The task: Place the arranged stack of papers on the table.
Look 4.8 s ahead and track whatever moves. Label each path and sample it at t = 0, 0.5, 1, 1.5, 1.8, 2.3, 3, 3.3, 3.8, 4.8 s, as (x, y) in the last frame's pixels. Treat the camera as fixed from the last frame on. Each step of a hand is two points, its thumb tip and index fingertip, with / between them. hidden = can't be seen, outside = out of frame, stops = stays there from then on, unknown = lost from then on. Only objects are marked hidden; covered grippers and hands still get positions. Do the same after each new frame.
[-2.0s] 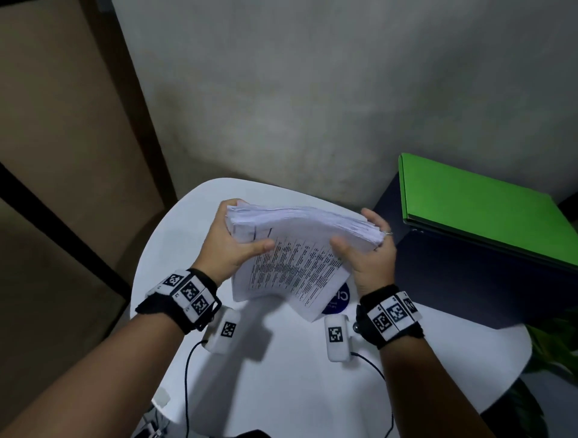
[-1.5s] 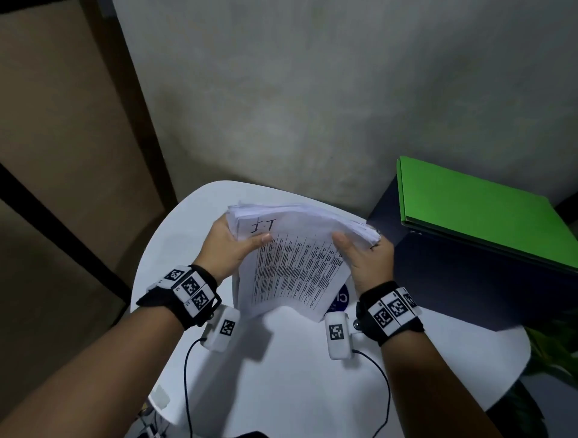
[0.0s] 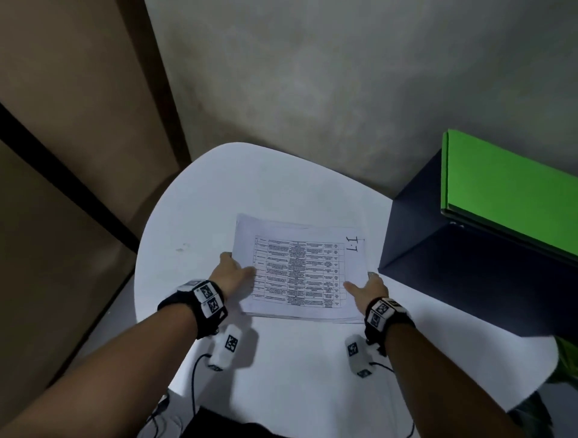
stack of printed white papers: (300, 271) (310, 220) (300, 252) (298, 248) (296, 250) (294, 249) (294, 251) (292, 251) (289, 258) (313, 229)
left hand: (257, 270)/(240, 266) (238, 230)/(235, 213) (244, 251)/(235, 234) (227, 217)/(234, 218) (235, 217)/(238, 217) (252, 231)/(256, 213) (261, 244)/(281, 213) (260, 237)/(274, 207) (251, 240)/(247, 222) (275, 237)/(262, 214)
right hand: (343, 279)/(368, 274) (355, 251)/(363, 244) (355, 260)/(372, 246) (374, 245)/(373, 242) (366, 250)/(363, 246) (344, 263)/(359, 237) (339, 259)/(341, 233) (339, 254)/(348, 223) (342, 258)/(351, 247) (335, 244)/(353, 237)

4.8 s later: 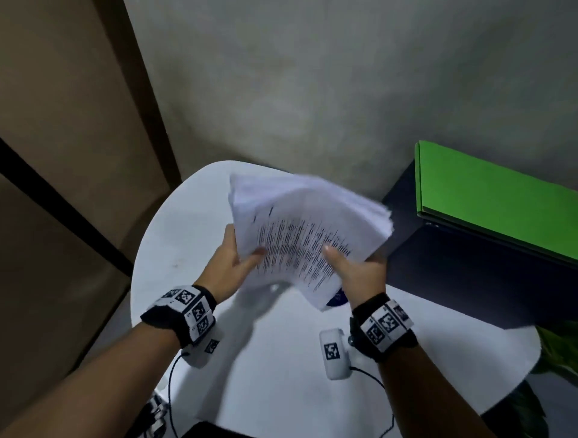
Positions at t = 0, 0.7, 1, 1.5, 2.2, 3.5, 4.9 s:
left hand: (267, 245)/(254, 225) (255, 184)/(266, 187) (285, 219)/(267, 195) (296, 213)/(283, 148) (234, 225)/(226, 210) (294, 214)/(282, 214) (281, 230)/(266, 205)
right hand: (323, 249)/(340, 242) (365, 218)/(368, 211) (336, 242)/(354, 228) (321, 217)/(332, 209) (355, 256)/(367, 248) (338, 212)/(360, 195) (325, 254)/(344, 245)

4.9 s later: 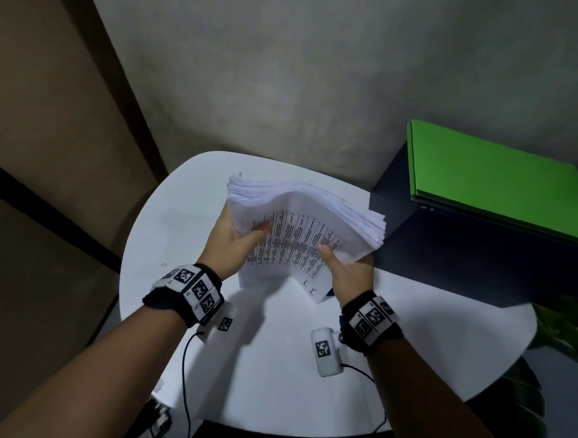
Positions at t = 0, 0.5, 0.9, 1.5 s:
stack of printed white papers: (298, 235) (297, 231) (283, 296) (307, 246)
left hand: (269, 223)/(252, 197) (254, 215)/(246, 203) (257, 275)/(240, 273) (269, 236)/(259, 213)
right hand: (317, 245)/(336, 235) (321, 241)/(338, 236) (313, 293)/(322, 286) (325, 257)/(340, 245)

